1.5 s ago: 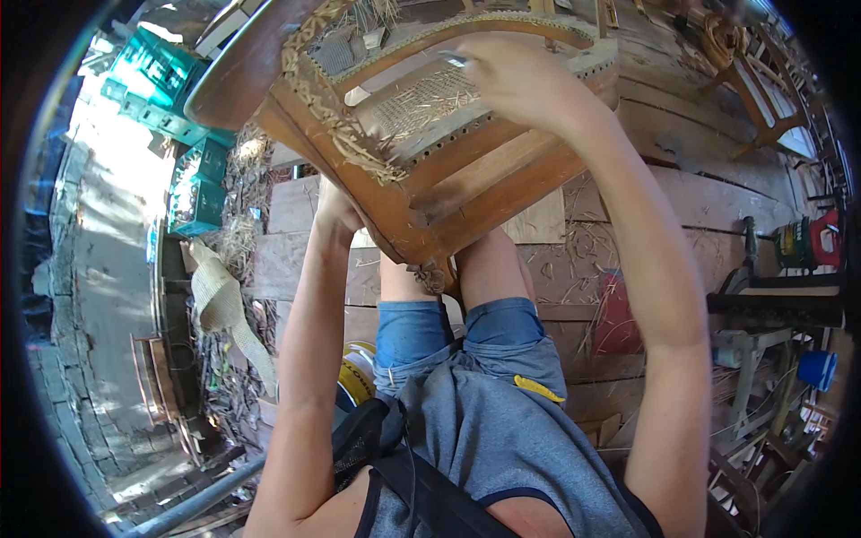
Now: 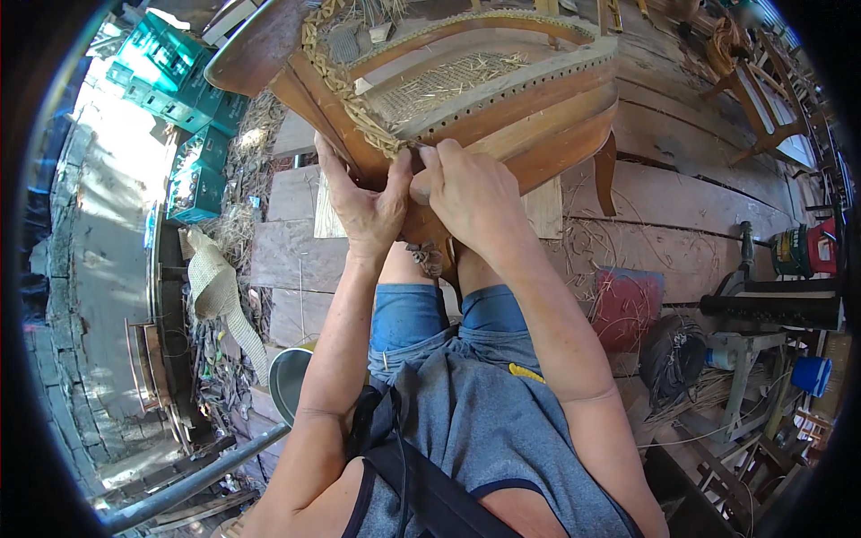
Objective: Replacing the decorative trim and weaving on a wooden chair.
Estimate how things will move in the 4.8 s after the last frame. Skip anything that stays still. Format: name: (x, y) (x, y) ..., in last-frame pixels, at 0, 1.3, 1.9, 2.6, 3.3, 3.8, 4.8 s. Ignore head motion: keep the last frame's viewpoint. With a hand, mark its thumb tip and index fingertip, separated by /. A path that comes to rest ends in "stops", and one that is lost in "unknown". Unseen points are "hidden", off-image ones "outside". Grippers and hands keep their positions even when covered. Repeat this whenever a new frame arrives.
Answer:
small metal knife with pale handle: (418, 147) (424, 142) (430, 147) (421, 148) (444, 210) (712, 49) (501, 211)
left hand: (411, 154)/(330, 121) (387, 155)/(328, 120) (388, 156)/(332, 119) (388, 157)/(333, 121) (381, 154)/(329, 120) (389, 152)/(338, 119) (338, 137)/(362, 126)
right hand: (430, 155)/(451, 171) (433, 155)/(452, 174) (441, 153)/(459, 157) (433, 151)/(456, 157) (409, 146)/(409, 184) unknown

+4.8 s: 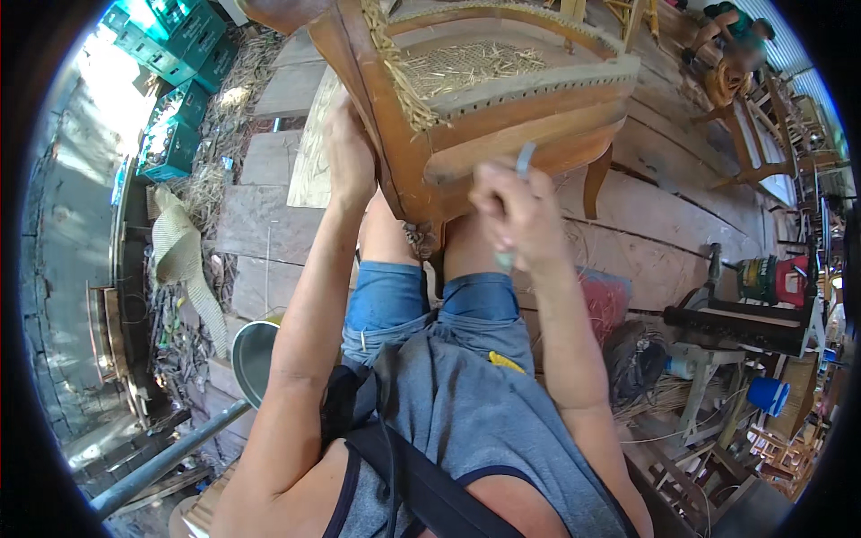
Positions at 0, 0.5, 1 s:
small metal knife with pale handle: (515, 204) (487, 254) (420, 122)
left hand: (348, 104)/(373, 96) (489, 285)/(492, 258) (423, 135)/(416, 112)
right hand: (490, 170)/(489, 204) (510, 265)/(509, 248) (487, 370)/(477, 347)

